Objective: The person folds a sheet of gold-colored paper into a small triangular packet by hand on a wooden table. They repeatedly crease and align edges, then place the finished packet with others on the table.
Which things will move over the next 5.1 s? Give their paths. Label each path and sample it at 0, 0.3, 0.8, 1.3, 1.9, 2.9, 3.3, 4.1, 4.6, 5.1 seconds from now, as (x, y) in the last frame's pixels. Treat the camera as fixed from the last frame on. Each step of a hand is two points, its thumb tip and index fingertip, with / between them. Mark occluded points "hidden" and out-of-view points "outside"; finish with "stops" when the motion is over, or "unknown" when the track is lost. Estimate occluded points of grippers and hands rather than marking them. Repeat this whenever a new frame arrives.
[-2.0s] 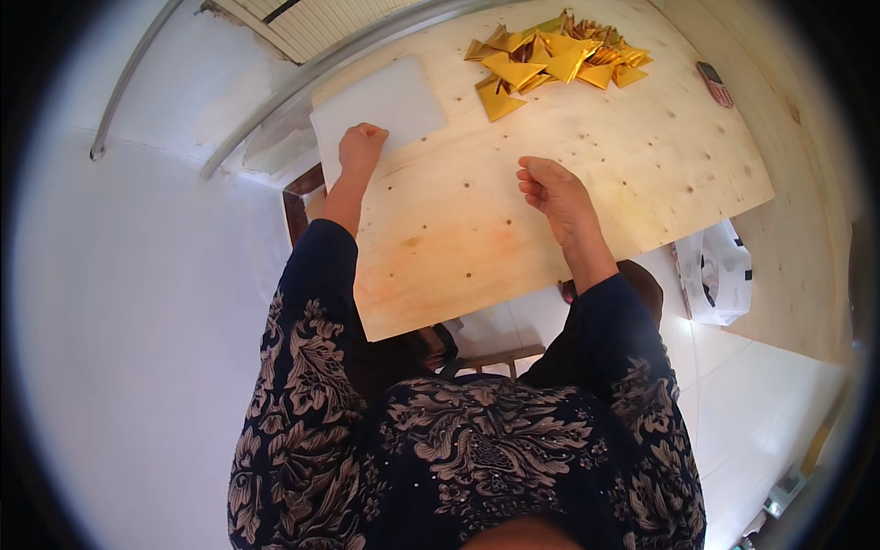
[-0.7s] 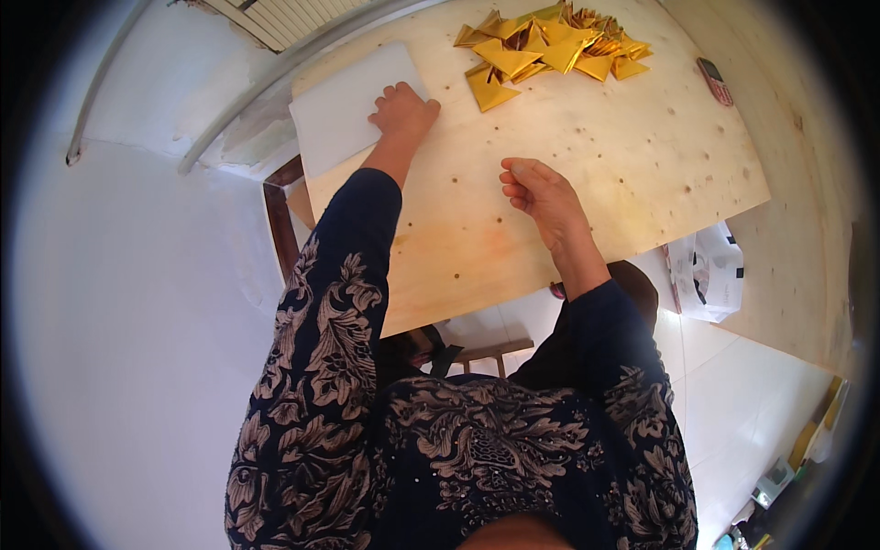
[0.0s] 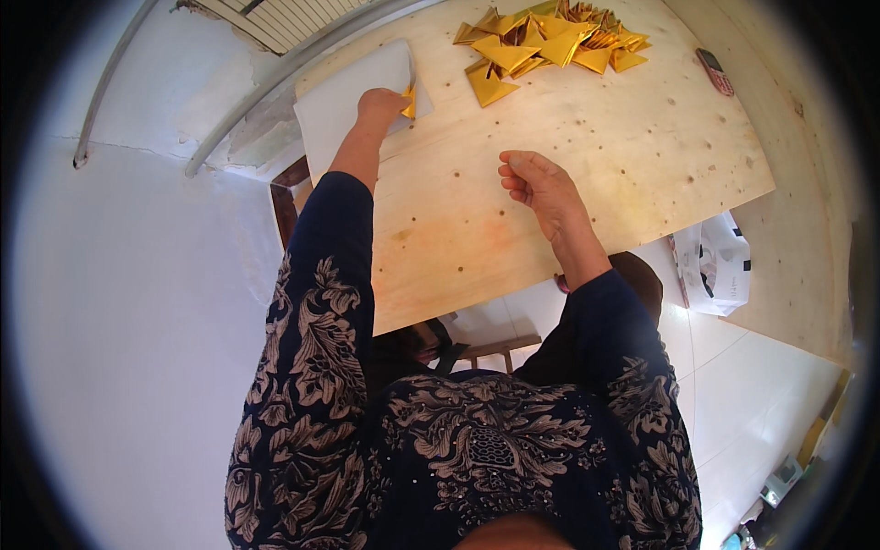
gold foil paper sheet with white back: (352, 102) (350, 99) (350, 108) (426, 204) (436, 204) (429, 243) (428, 244) (399, 399) (415, 419) (424, 408)
left hand: (410, 102)/(401, 104) (406, 94)/(398, 100) (376, 145)/(371, 140) (417, 292)/(415, 287) (433, 276)/(429, 247) (388, 274)/(381, 269) (384, 279)/(379, 275) (379, 402)/(341, 381) (420, 404)/(408, 386) (420, 383)/(419, 379)
right hand: (511, 156)/(501, 158) (512, 156)/(502, 157) (516, 150)/(506, 152) (510, 157)/(510, 158) (467, 251)/(467, 243) (478, 207)/(486, 190) (468, 209)/(484, 183) (420, 390)/(426, 365) (435, 418)/(437, 382) (457, 387)/(461, 365)

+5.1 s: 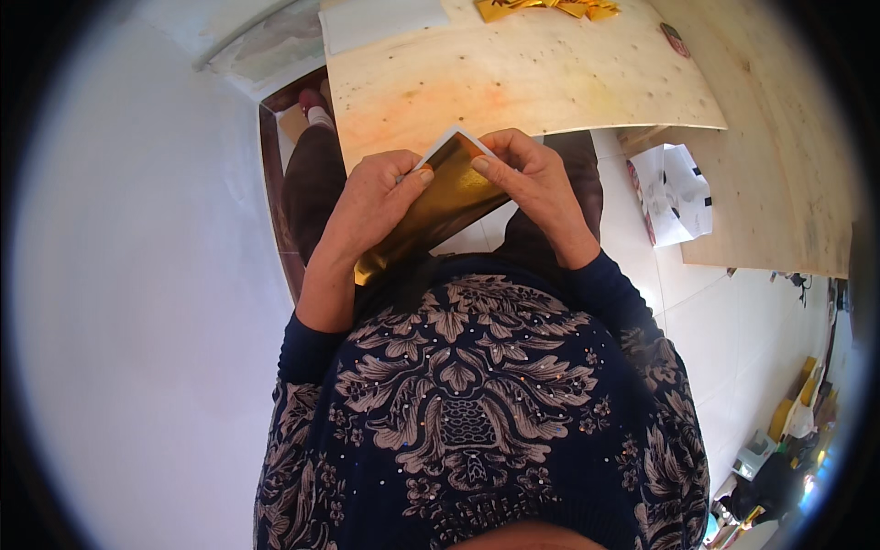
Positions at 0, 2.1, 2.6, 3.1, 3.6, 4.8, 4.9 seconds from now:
gold foil paper sheet with white back: (429, 206) (449, 211) (450, 212) (449, 215) (450, 217) (454, 210) (454, 210)
left hand: (428, 175)/(424, 182) (466, 175)/(448, 178) (466, 179)/(446, 187) (468, 184)/(441, 190) (468, 186)/(442, 194) (466, 176)/(452, 181) (466, 176)/(452, 181)

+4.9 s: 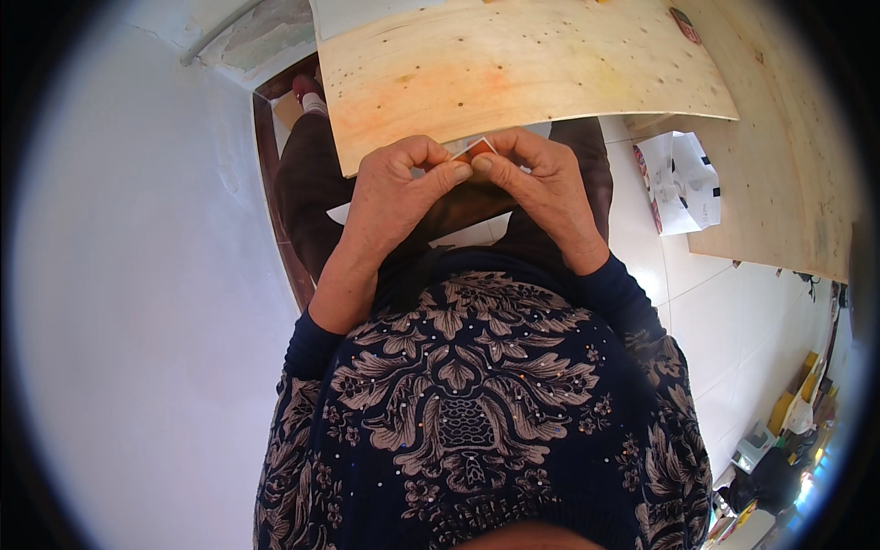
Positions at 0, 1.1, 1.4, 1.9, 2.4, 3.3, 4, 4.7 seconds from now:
gold foil paper sheet with white back: (451, 206) (432, 182) (433, 184) (429, 176) (454, 182) (472, 125) (476, 130) (479, 130)
left hand: (463, 170)/(449, 174) (427, 140)/(427, 142) (419, 135)/(421, 132) (407, 126)/(409, 125) (460, 149)/(450, 143) (351, 137)/(340, 131) (349, 143)/(327, 142) (351, 144)/(344, 134)
right hand: (477, 159)/(475, 154) (493, 163)/(498, 106) (476, 165)/(479, 132) (510, 138)/(489, 136) (481, 129)/(478, 111) (632, 90)/(619, 88) (633, 92)/(622, 102) (639, 105)/(630, 98)

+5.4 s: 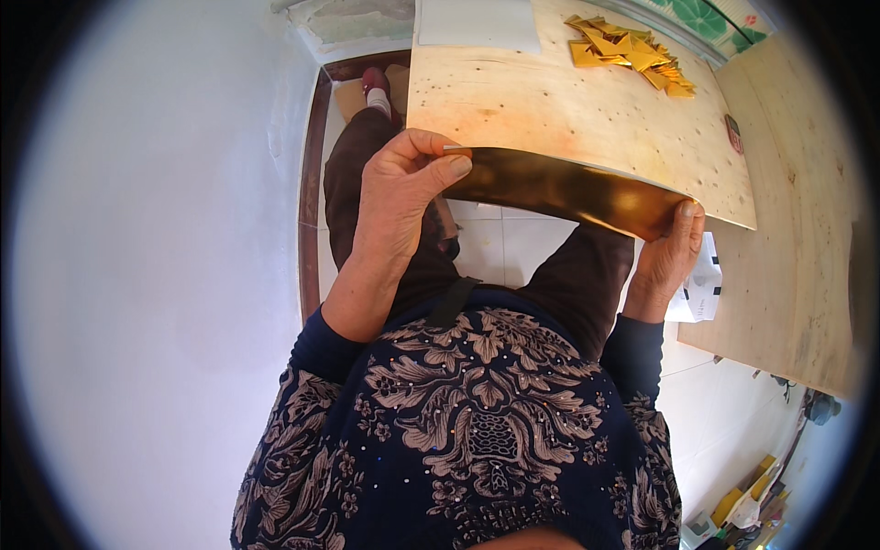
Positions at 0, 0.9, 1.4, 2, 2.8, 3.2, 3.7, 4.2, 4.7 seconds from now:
gold foil paper sheet with white back: (567, 188) (555, 181) (563, 152) (560, 167) (566, 185) stops
left hand: (463, 163)/(454, 146) (452, 150)/(447, 141) (448, 146)/(421, 119) (464, 152)/(458, 143) (476, 150)/(463, 142) (472, 153)/(457, 148) (474, 156)/(467, 136) (467, 154)/(467, 147) (474, 156)/(479, 144)
right hand: (691, 203)/(682, 199) (672, 194)/(663, 195) (689, 204)/(680, 197) (695, 214)/(678, 212) (694, 214)/(685, 207) (690, 212)/(680, 209) (686, 212)/(679, 205) stops

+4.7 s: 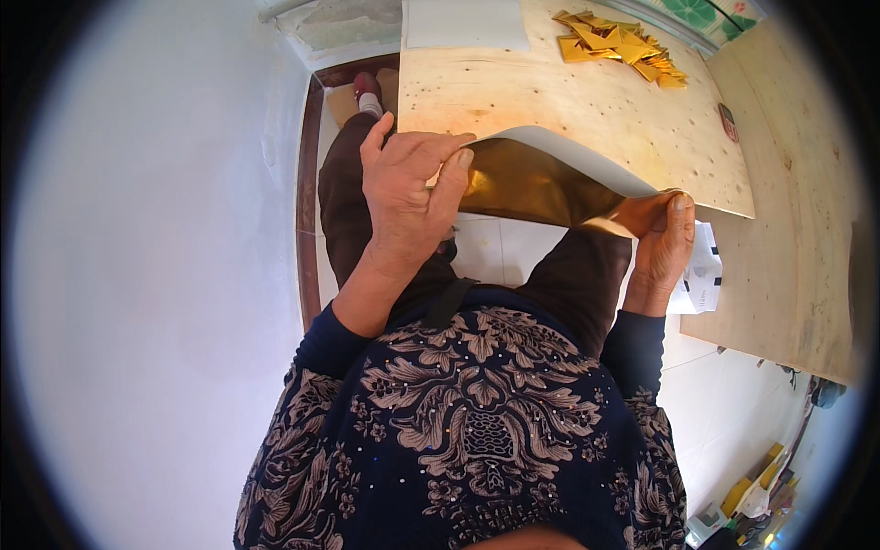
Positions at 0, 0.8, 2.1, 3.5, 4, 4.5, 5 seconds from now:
gold foil paper sheet with white back: (554, 186) (490, 150) (484, 153) (476, 158) stops
left hand: (463, 156)/(468, 143) (403, 121)/(402, 131) (467, 155)/(444, 121) (412, 147)/(402, 157) (410, 141)/(399, 157) (410, 139)/(397, 155) (418, 136)/(407, 136)
right hand: (680, 202)/(672, 192) (575, 130)/(571, 137) (544, 134)/(553, 129) (540, 140)/(548, 131) stops

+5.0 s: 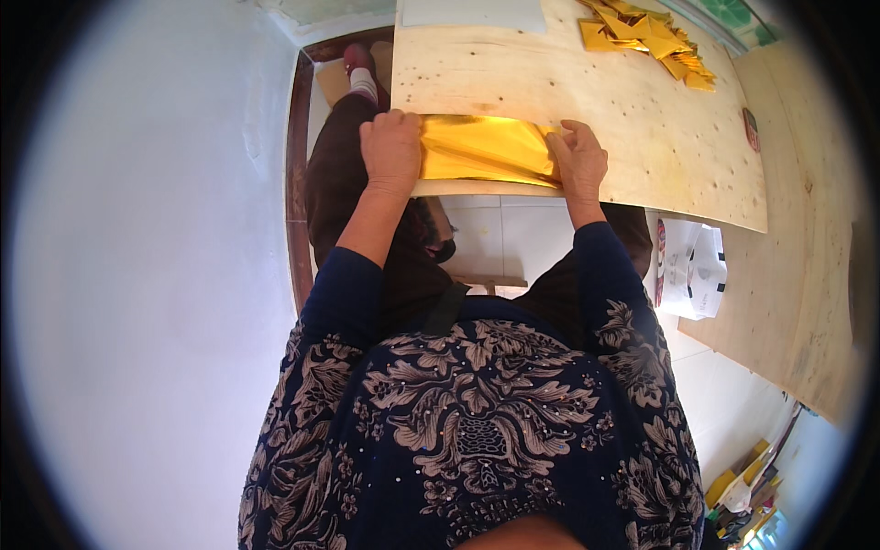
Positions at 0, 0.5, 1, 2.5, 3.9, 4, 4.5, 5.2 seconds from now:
left hand: (417, 129)/(405, 129) (446, 160)/(427, 126) (437, 162)/(423, 127) (489, 154)/(468, 115) (482, 211)/(477, 164) (440, 205)/(431, 162) (388, 187)/(386, 159) (412, 194)/(409, 148)
right hand: (552, 135)/(562, 127) (553, 134)/(566, 125) (427, 162)/(434, 129) (514, 154)/(521, 123) (538, 202)/(540, 162) (538, 201)/(539, 161) (497, 204)/(510, 163) (465, 201)/(455, 152)

